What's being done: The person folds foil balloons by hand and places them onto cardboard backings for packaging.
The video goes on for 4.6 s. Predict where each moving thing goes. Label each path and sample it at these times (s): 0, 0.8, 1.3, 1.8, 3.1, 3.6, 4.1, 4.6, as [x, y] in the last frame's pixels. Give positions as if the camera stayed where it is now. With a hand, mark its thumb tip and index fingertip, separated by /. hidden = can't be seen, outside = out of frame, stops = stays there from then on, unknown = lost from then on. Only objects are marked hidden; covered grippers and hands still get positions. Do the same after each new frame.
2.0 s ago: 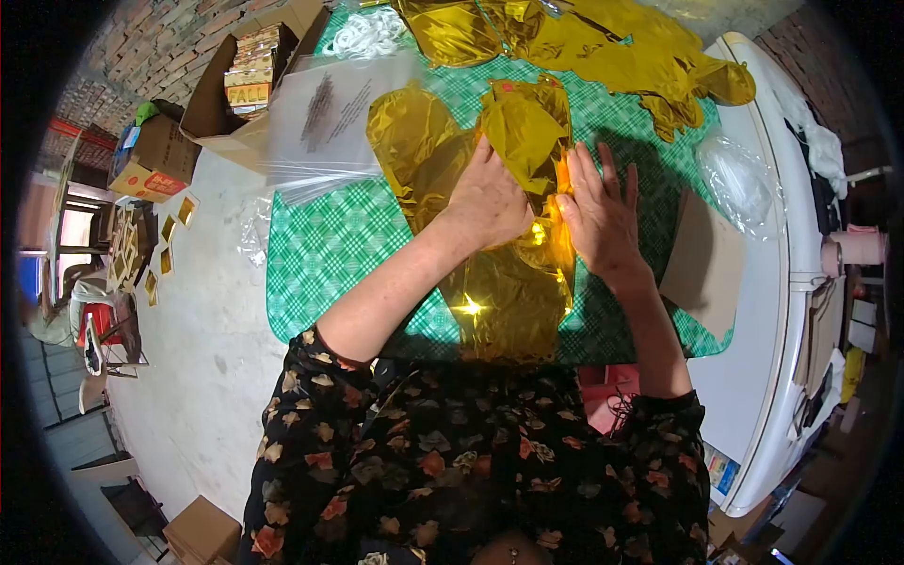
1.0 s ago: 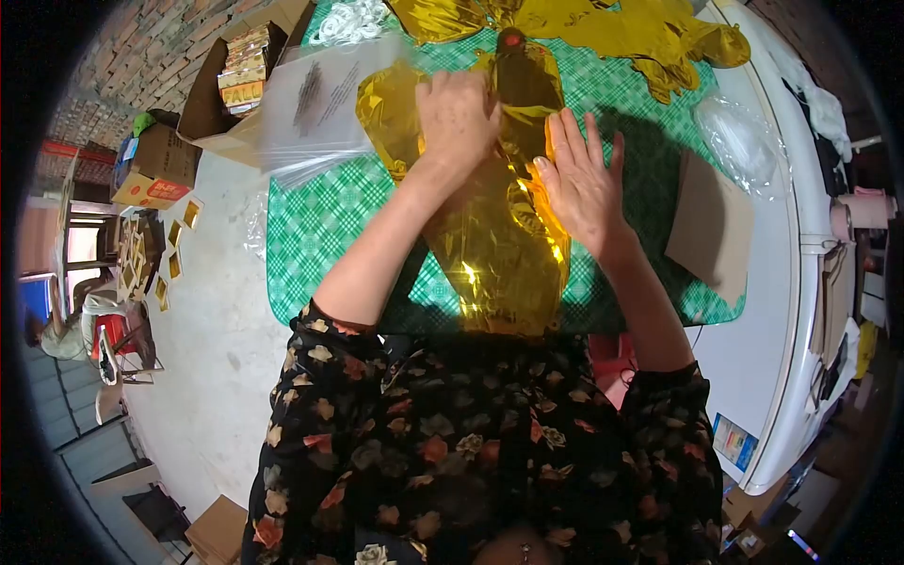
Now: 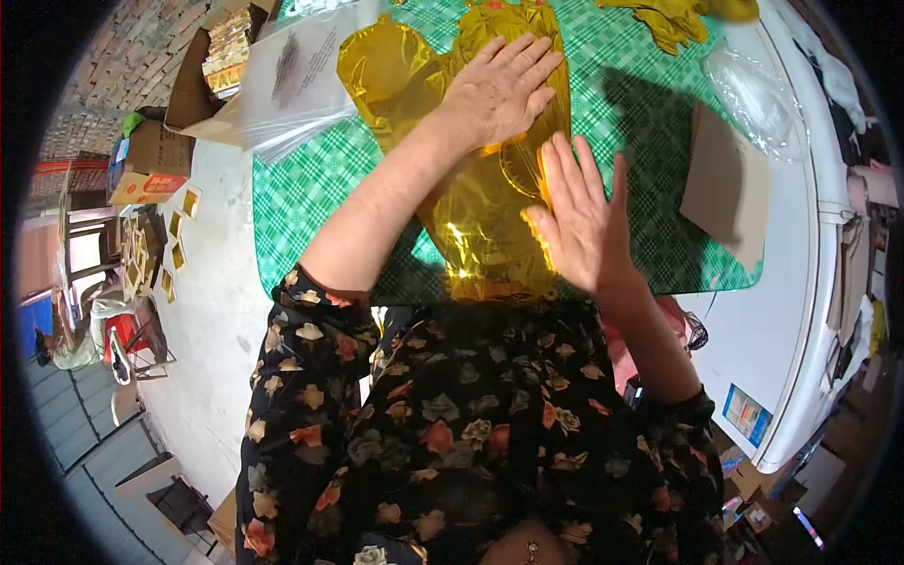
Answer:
gold foil balloon: [487, 169] [493, 160] [481, 164] [468, 150] [500, 136] [503, 136] [506, 141] [511, 135]
left hand: [550, 93]/[557, 52] [547, 91]/[555, 46] [532, 81]/[533, 25] [363, 127]/[351, 119] [461, 86]/[456, 39] [482, 104]/[462, 51] [493, 115]/[475, 56] [496, 120]/[474, 55]
right hand: [531, 213]/[552, 149] [579, 146]/[582, 103] [534, 135]/[543, 82] [538, 135]/[538, 88] [535, 137]/[543, 102] [535, 140]/[543, 103] [533, 138]/[540, 98] [571, 107]/[572, 80]

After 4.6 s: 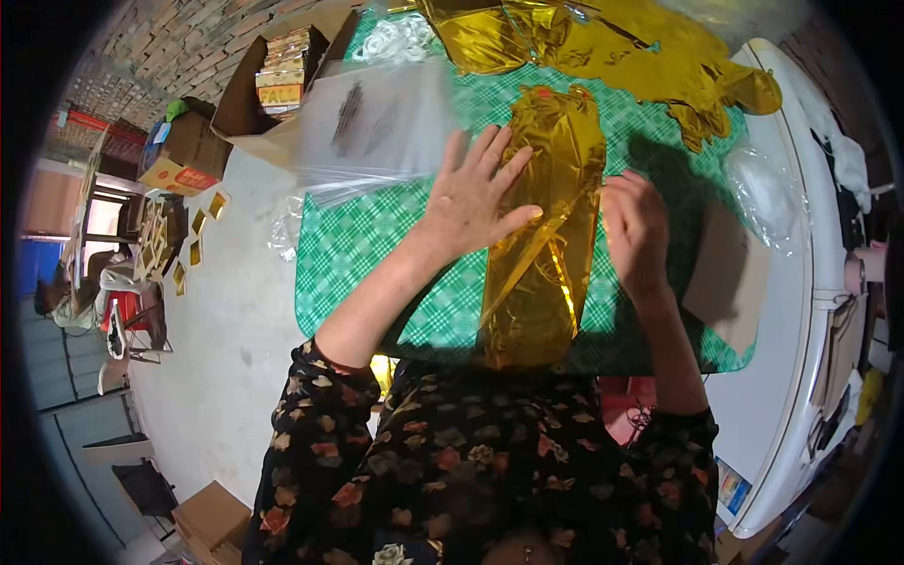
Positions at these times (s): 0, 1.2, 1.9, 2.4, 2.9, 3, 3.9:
gold foil balloon: [547, 226] [543, 251] [557, 248] [571, 243] [552, 216] [554, 216] [556, 208]
left hand: [536, 211]/[525, 146] [541, 282]/[544, 213] [557, 295]/[567, 212] [587, 267]/[585, 190] unknown
right hand: [602, 207]/[605, 181] [545, 171]/[543, 131] [543, 173]/[543, 128] [554, 169]/[552, 124] [594, 125]/[595, 111] [585, 129]/[590, 114] [580, 109]/[579, 106]

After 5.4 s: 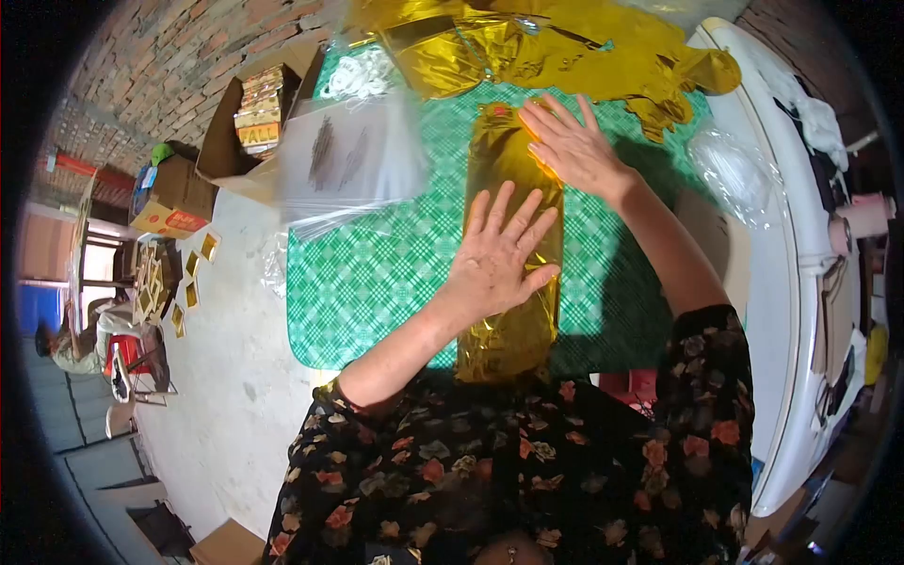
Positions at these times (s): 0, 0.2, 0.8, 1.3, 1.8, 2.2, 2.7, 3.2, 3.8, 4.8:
gold foil balloon: [520, 205] [522, 221] [531, 235] [538, 240] [545, 245] [528, 238] [541, 252] [539, 258] [537, 264] [517, 313]
cardboard backing card: [713, 240] [713, 240] [706, 259] [714, 262] [697, 237] [652, 149] [538, 127] [536, 129] [521, 170] [510, 170]
right hand: [533, 147]/[524, 111] [600, 167]/[598, 126] [735, 277]/[749, 281] [762, 280]/[760, 285] [763, 255]/[745, 250] [721, 178]/[704, 179] [606, 122]/[599, 141] [603, 124]/[596, 143] [586, 154]/[594, 158] [545, 216]/[554, 175]

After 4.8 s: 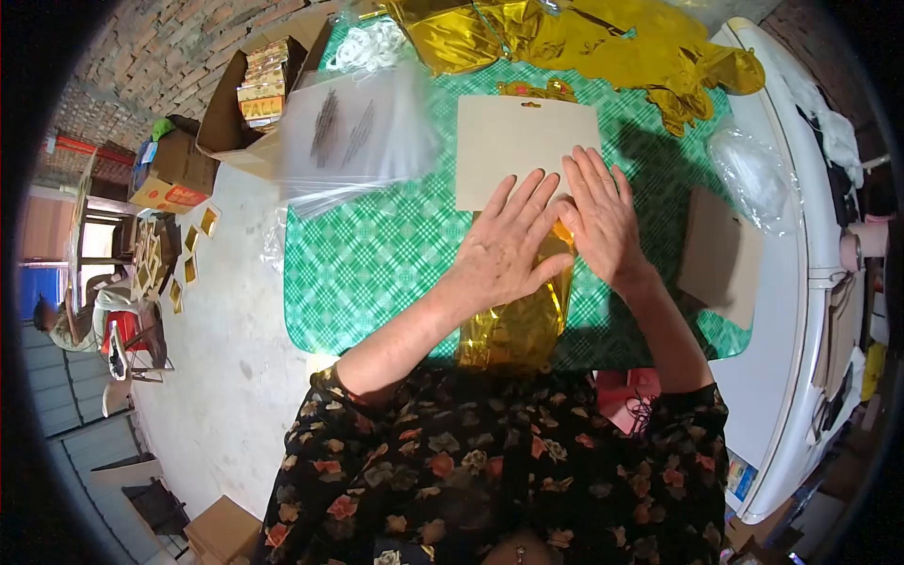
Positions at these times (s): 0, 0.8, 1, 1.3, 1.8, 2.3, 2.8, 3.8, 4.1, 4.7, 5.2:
gold foil balloon: [525, 304] [515, 270] [515, 268] [518, 268] [519, 264] [549, 129] [539, 140] [539, 146] stops
cardboard backing card: [527, 153] [532, 159] [532, 161] [536, 158] [537, 157] [538, 149] [537, 154] [539, 159] stops
left hand: [570, 260]/[560, 197] [548, 187]/[561, 144] [542, 193]/[558, 154] [543, 192]/[558, 154] [539, 189]/[555, 150] [476, 85]/[527, 114] [513, 126]/[520, 116] [492, 176]/[480, 178] [491, 169]/[484, 171] [494, 164]/[487, 159] [495, 167]/[486, 160]
right hand: [560, 203]/[573, 162] [557, 206]/[574, 161] [559, 221]/[572, 171] [540, 353]/[522, 320] [533, 349]/[527, 333] [580, 68]/[569, 80] [607, 88]/[590, 107] [571, 164]/[570, 161] [576, 181]/[577, 179] [576, 175]/[581, 180] [575, 172]/[583, 178]

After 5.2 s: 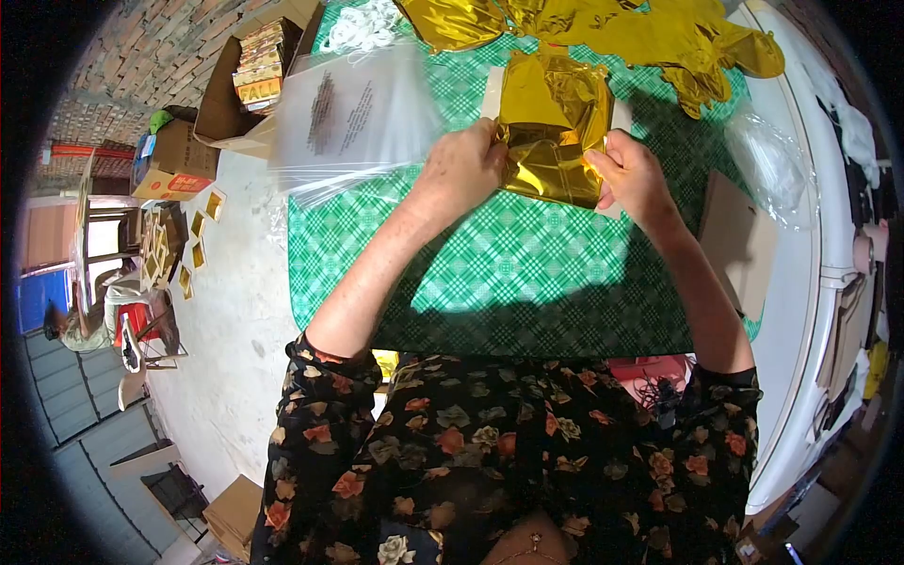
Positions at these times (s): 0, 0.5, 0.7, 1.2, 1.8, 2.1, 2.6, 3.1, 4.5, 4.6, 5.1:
gold foil balloon: [554, 130] [554, 126] [551, 125] [554, 129] [557, 119] [559, 120] [547, 124] [553, 130] [526, 232] [527, 227] [529, 240]
cardboard backing card: [555, 141] [551, 138] [550, 137] [556, 140] [553, 137] [554, 138] [551, 135] [554, 137] [512, 267] [514, 262] [523, 260]
left hand: [500, 150]/[492, 142] [499, 144]/[489, 139] [497, 144]/[489, 139] [497, 137]/[489, 114] [580, 213]/[572, 146] [581, 216]/[576, 151] [582, 212]/[574, 156] [580, 212]/[576, 153] [561, 324]/[553, 251] [560, 317]/[549, 245] [562, 313]/[549, 243]
right hand: [585, 155]/[594, 161] [588, 175]/[612, 183] [588, 171]/[608, 174] [586, 171]/[603, 171] [588, 170]/[604, 171] [605, 150]/[612, 150] [560, 136]/[551, 87] [523, 109]/[500, 72] [562, 226]/[574, 207] [566, 222]/[576, 201] [515, 202]/[502, 151]

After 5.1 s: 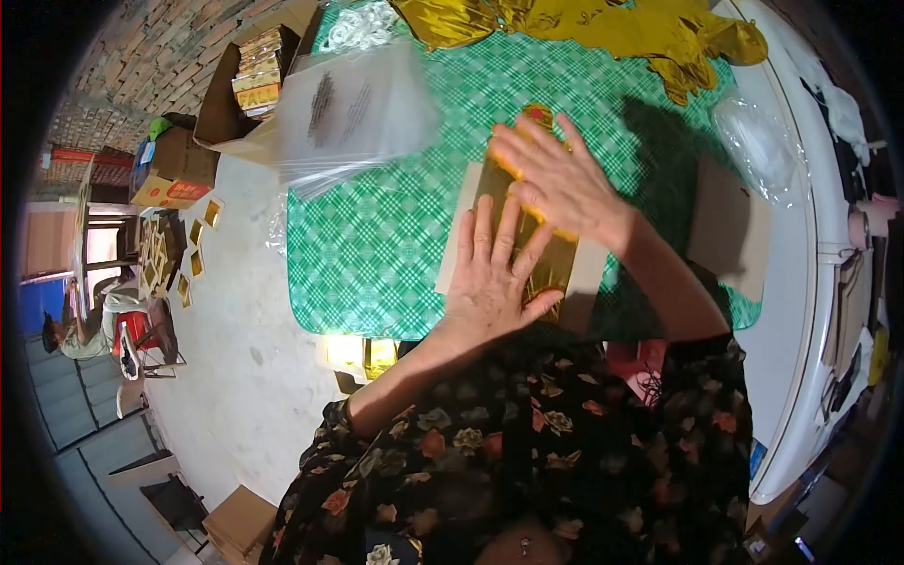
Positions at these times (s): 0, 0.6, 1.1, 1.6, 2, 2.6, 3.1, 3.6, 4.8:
gold foil balloon: [525, 223] [533, 215] [530, 211] [533, 210] [541, 158] [535, 234] [532, 233] [532, 250] hidden
cardboard backing card: [520, 243] [525, 250] [523, 246] [525, 247] [541, 174] [542, 223] [540, 217] [539, 214] hidden
left hand: [561, 295]/[545, 226] [561, 297]/[552, 228] [559, 295]/[551, 229] [559, 294]/[548, 225] [449, 202]/[383, 120] [558, 154]/[582, 113] [557, 196]/[596, 162] [548, 247]/[591, 221] unknown
right hand: [510, 186]/[496, 138] [586, 234]/[609, 209] [552, 193]/[577, 173] [557, 179]/[573, 171] [611, 155]/[616, 148] [560, 305]/[566, 299] [561, 309]/[563, 297] [557, 309]/[561, 299] [621, 290]/[618, 291]

